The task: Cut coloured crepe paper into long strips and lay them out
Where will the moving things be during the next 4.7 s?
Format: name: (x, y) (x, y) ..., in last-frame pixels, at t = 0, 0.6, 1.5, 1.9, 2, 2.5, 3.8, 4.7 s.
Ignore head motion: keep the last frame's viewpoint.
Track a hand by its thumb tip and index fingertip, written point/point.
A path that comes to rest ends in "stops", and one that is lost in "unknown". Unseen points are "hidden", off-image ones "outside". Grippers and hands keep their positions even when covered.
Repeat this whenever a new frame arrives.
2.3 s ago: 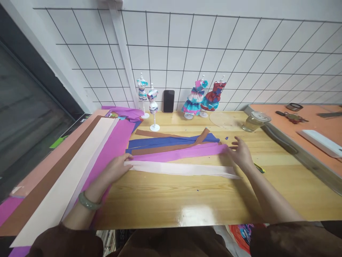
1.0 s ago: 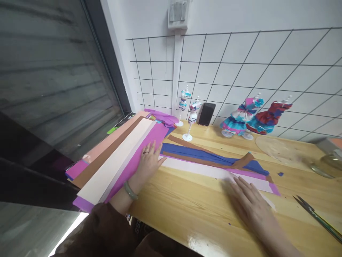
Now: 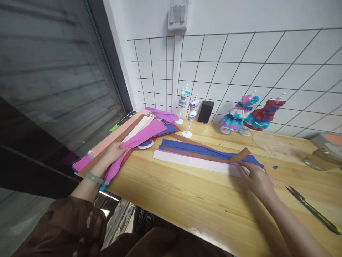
turquoise crepe paper sheet: (103, 187) (109, 197) (109, 197) (114, 197) (114, 197) (106, 153) (197, 152) (220, 199)
wide magenta crepe paper sheet: (136, 141) (141, 156) (141, 156) (141, 156) (141, 156) (153, 134) (135, 155) hidden
wide cream crepe paper sheet: (136, 131) (124, 150) (124, 150) (124, 150) (124, 150) (138, 133) (122, 155) hidden
left hand: (131, 146)/(129, 148) (119, 149)/(120, 148) (112, 173)/(110, 172) (111, 206)/(114, 197) (109, 203)/(113, 196) (78, 160)/(80, 160) (143, 164)/(142, 146) unknown
right hand: (239, 167)/(236, 165) (221, 183)/(218, 176) (220, 189)/(217, 182) (221, 188)/(219, 183) (222, 188)/(219, 183) (221, 187)/(218, 182) (201, 155)/(188, 141) (249, 203)/(241, 190)

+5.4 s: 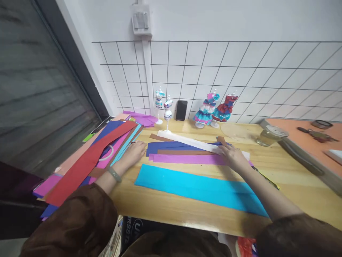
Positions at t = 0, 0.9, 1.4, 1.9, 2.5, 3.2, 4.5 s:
pale pink crepe paper strip: (195, 143) (201, 148) (209, 147) (185, 151) (194, 150) stops
turquoise crepe paper sheet: (200, 188) (200, 188) (200, 188) (200, 188) (196, 187) (195, 183) (179, 180)
left hand: (145, 150)/(148, 147) (181, 149)/(185, 143) (182, 147)/(185, 145) (164, 152)/(167, 144) (151, 179)/(153, 167) (142, 182)/(140, 181) (147, 182)/(149, 171)
right hand: (221, 153)/(218, 149) (233, 161)/(225, 157) (250, 158)/(240, 151) (224, 148)/(220, 144) (232, 190)/(227, 179) (228, 180)/(224, 176) (215, 184)/(212, 174)

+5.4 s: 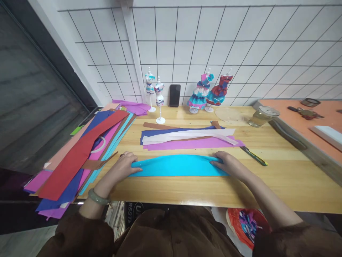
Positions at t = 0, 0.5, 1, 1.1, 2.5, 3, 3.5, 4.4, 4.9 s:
turquoise crepe paper sheet: (176, 166) (175, 169) (150, 168) (133, 166) (102, 150) stops
red crepe paper sheet: (81, 150) (81, 150) (81, 150) (81, 150) (99, 126) (40, 115) (71, 135) (51, 176) (53, 175)
white tape roll: (96, 145) (96, 145) (96, 145) (96, 145) (96, 145) (57, 146) (106, 147) (113, 151) (105, 154)
narrow dark blue paper scrap: hidden hidden hidden hidden hidden (58, 143) (107, 148) (89, 161) (99, 164)
left hand: (142, 169)/(135, 166) (128, 176)/(132, 177) (106, 191)/(112, 181) (92, 198)/(101, 190) (86, 139)/(88, 139) outside (55, 117)/(64, 123) (49, 139)/(58, 137) (50, 145)/(60, 143)
right hand: (212, 162)/(212, 160) (217, 163)/(217, 165) (196, 146)/(196, 147) (179, 136)/(180, 137) (182, 175)/(178, 173) (186, 176)/(182, 174) (181, 179)/(177, 177) (86, 159)/(90, 157) (92, 160)/(96, 163)

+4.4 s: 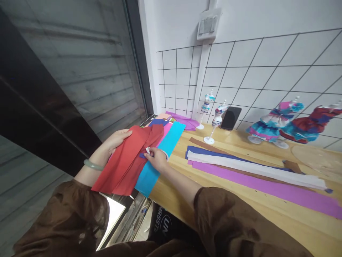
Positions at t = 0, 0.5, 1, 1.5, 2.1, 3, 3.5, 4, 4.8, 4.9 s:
red crepe paper sheet: (128, 158) (129, 159) (130, 161) (131, 163) (133, 161) (166, 141) (163, 162) (168, 157) stops
white tape roll: (162, 154) (156, 154) (156, 156) (158, 158) (180, 156) (278, 195) (276, 202) (244, 196) (291, 247) outside
narrow dark blue paper scrap: (143, 156) (149, 161) (154, 163) (158, 164) (180, 160) (274, 202) (273, 210) (239, 202) (256, 203) (242, 188)
left hand: (135, 133)/(137, 133) (133, 137)/(136, 136) (132, 140)/(134, 139) (130, 143)/(133, 142) (129, 146)/(129, 145) (154, 112)/(151, 109) (162, 144)/(158, 140) (255, 176)/(255, 186) (237, 159)/(244, 164) (234, 154)/(241, 159)
right hand: (146, 154)/(147, 153) (150, 157)/(152, 160) (155, 159)/(156, 162) (158, 160)/(158, 164) (185, 144)/(183, 143) (307, 186)/(300, 182) (304, 192)/(301, 187) (267, 187)/(262, 183) outside/(339, 238) outside

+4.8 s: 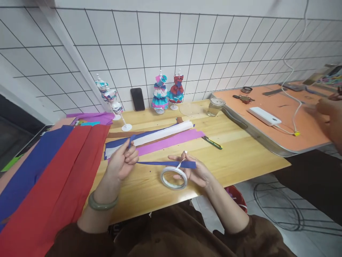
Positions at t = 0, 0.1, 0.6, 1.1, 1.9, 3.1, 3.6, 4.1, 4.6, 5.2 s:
white tape roll: (174, 178) (180, 181) (222, 140) (214, 132) (221, 132) (218, 135) (215, 139) (214, 136) (216, 137) (232, 133)
narrow dark blue paper scrap: (158, 163) (148, 159) (137, 162) (141, 172) (137, 180) (205, 165) (201, 164) (200, 164) (196, 169) (191, 170)
left hand: (129, 141)/(131, 144) (125, 138)/(127, 141) (122, 144)/(124, 145) (129, 154)/(129, 157) (123, 162)/(125, 164) (203, 143)/(202, 141) (200, 142)/(198, 142) (198, 142)/(198, 142) (198, 146)/(193, 146) (190, 145)/(188, 141)
right hand: (186, 154)/(184, 158) (188, 155)/(186, 159) (233, 123)/(224, 126) (204, 138)/(206, 133) (221, 129)/(220, 129) (207, 138)/(202, 132) (215, 130)/(211, 129) (208, 135)/(208, 137) (215, 130)/(215, 131) (234, 125)/(232, 126)

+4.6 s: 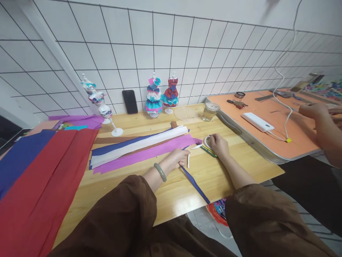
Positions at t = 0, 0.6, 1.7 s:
white tape roll: (212, 143) (228, 139) (234, 145)
narrow dark blue paper scrap: (191, 180) (186, 180) (150, 172)
left hand: (193, 154)/(188, 154) (185, 152)/(183, 148) (147, 144)/(148, 147)
right hand: (211, 136)/(211, 137) (230, 130)/(227, 131) (174, 157)/(174, 156)

